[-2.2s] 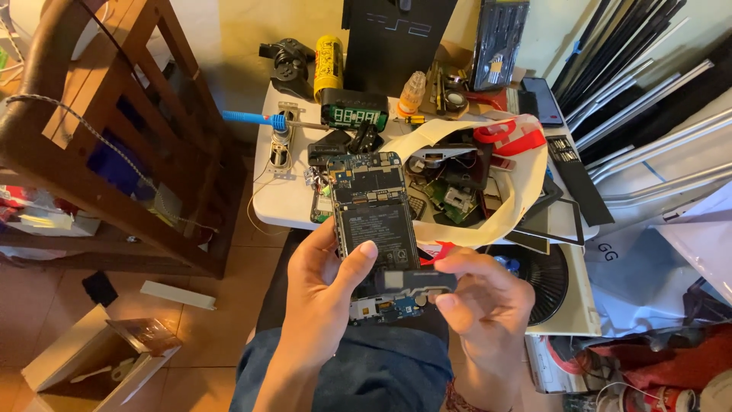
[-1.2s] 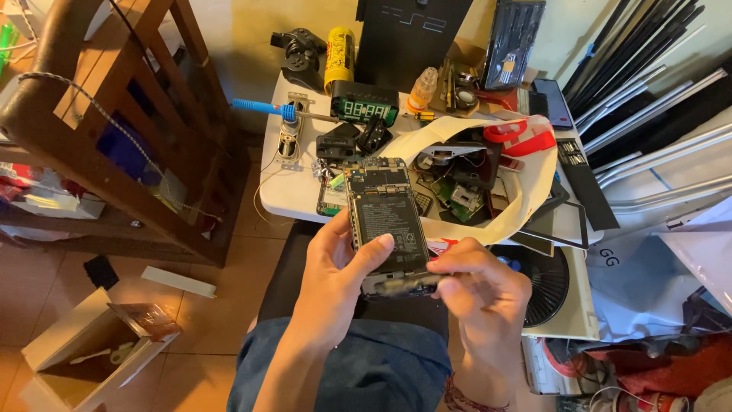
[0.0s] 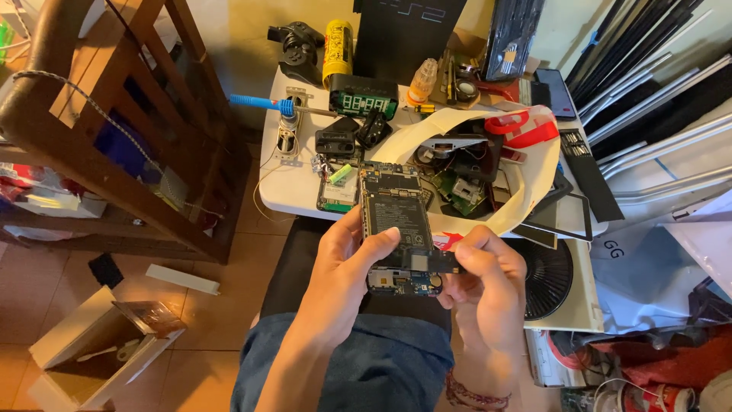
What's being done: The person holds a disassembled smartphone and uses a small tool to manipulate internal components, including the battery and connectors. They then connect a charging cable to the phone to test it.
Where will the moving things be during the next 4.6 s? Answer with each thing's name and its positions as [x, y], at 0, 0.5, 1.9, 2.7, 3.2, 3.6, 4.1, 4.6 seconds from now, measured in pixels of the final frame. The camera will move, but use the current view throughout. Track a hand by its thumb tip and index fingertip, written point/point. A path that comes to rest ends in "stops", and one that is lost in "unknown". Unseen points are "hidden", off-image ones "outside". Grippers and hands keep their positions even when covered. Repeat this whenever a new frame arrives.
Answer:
disassembled smartphone: [397, 227] [399, 227] [392, 222] [376, 216] [380, 218] [380, 220] stops
black phone speaker module: [430, 262] [435, 253] [402, 281] [398, 268] [400, 259] [398, 259] [404, 257] [404, 258]
left hand: [394, 230]/[405, 211] [397, 232]/[408, 212] [394, 231]/[403, 209] [382, 225]/[385, 200] [382, 221]/[387, 210] [382, 222]/[388, 214] [388, 225]/[393, 211] [388, 223]/[396, 215]
right hand: [459, 250]/[465, 273] [455, 241]/[466, 263] [431, 288]/[434, 280] [413, 267]/[415, 251] [416, 258]/[421, 248] [418, 253]/[422, 249] [429, 242]/[427, 251] [428, 241]/[427, 253]

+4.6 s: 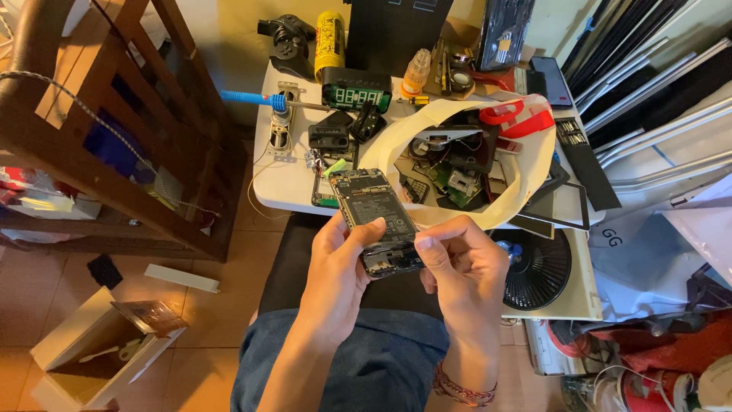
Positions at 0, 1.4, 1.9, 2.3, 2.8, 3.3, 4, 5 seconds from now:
disassembled smartphone: [375, 220] [371, 213] [377, 210] [375, 212] [374, 212] [373, 209] [379, 208] [428, 171]
black phone speaker module: [397, 253] [395, 262] [404, 270] [407, 273] [415, 273] [422, 267] [429, 264] [428, 240]
left hand: [380, 219]/[388, 210] [386, 226]/[382, 209] [402, 248]/[388, 206] [377, 234]/[386, 211] [416, 281]/[399, 226] [414, 275]/[396, 225] [425, 275]/[403, 243] [417, 245]/[406, 238]
right hand: [420, 236]/[420, 248] [419, 244]/[414, 247] [425, 246]/[422, 247] [431, 249]/[428, 240] [440, 246]/[440, 242] [443, 242]/[429, 222] [450, 236]/[444, 265] [452, 221]/[447, 260]

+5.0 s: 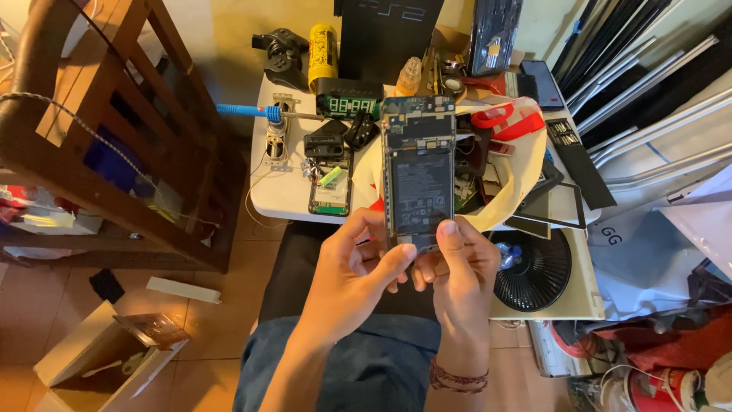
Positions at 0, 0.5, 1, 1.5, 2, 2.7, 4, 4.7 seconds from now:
disassembled smartphone: [419, 174] [419, 175] [417, 178] [424, 188] [417, 198] [441, 246] [461, 273] [462, 257]
black phone speaker module: [421, 241] [412, 245] [407, 248] [409, 259] [400, 269] [404, 305] [408, 321] [394, 287]
left hand: [410, 247]/[400, 240] [401, 246]/[387, 247] [388, 240]/[377, 251] [394, 247]/[376, 256] [403, 243]/[393, 242] [434, 270]/[407, 276] [431, 283]/[421, 278] [432, 276]/[414, 288]
right hand: [444, 223]/[441, 260] [434, 236]/[416, 250] [429, 245]/[410, 257] [430, 253]/[414, 236] [420, 255]/[404, 236] [477, 229]/[463, 258] [486, 238]/[486, 223] [503, 241]/[521, 239]

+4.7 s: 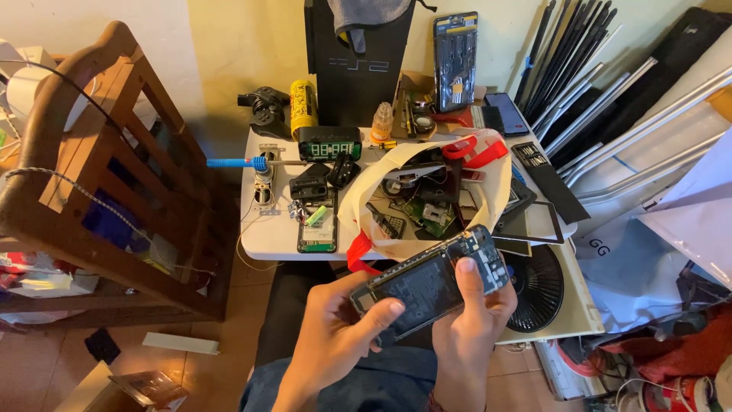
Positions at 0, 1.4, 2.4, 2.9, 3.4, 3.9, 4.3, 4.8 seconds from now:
disassembled smartphone: [430, 283] [373, 338] [368, 272] [371, 265] [371, 299] [371, 305] stops
black phone speaker module: [371, 317] [282, 320] [300, 254] [304, 246] [301, 261] [300, 269] [301, 273] [300, 278]
left hand: [400, 302]/[387, 316] [305, 319]/[324, 333] [313, 239]/[322, 260] [293, 239]/[313, 261] [283, 258]/[306, 280] [281, 269]/[305, 277] [283, 275]/[304, 273] [281, 282]/[299, 274]
right hand: [465, 264]/[487, 260] [475, 358]/[481, 313] [434, 261]/[438, 252] [443, 251]/[443, 248] [452, 294]/[456, 288] [452, 305]/[459, 299] [460, 317]/[466, 301] [457, 310]/[464, 306]

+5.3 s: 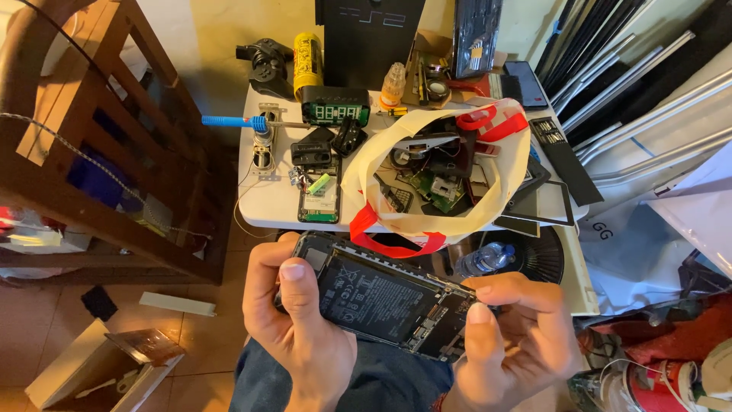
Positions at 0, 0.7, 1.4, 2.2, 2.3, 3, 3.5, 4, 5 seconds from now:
left hand: [289, 266]/[307, 254] [288, 267]/[308, 259] [287, 268]/[301, 254] [290, 261]/[314, 260] [295, 261]/[316, 256] [291, 264]/[312, 259] [292, 265]/[311, 259] [290, 263]/[311, 261] [292, 266]/[313, 270]
right hand: [481, 301]/[485, 292] [489, 298]/[485, 288] [481, 291]/[481, 289] [483, 298]/[484, 289] [487, 299]/[484, 288] [482, 301]/[478, 292] [480, 292]/[480, 283] [474, 294]/[480, 287] [472, 315]/[477, 308]

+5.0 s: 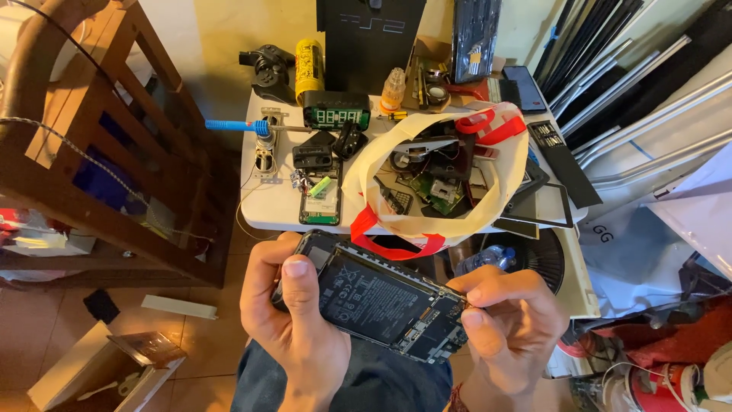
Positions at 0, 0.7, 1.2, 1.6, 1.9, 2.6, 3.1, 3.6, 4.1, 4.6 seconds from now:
right hand: [468, 311]/[474, 304] [469, 299]/[478, 294] [467, 293]/[470, 297] [467, 295]/[466, 294] [456, 290]/[466, 286] [468, 295]/[471, 289] [464, 290]/[467, 286] [471, 289]/[478, 283] [470, 271]/[481, 269] [466, 280]/[473, 271]

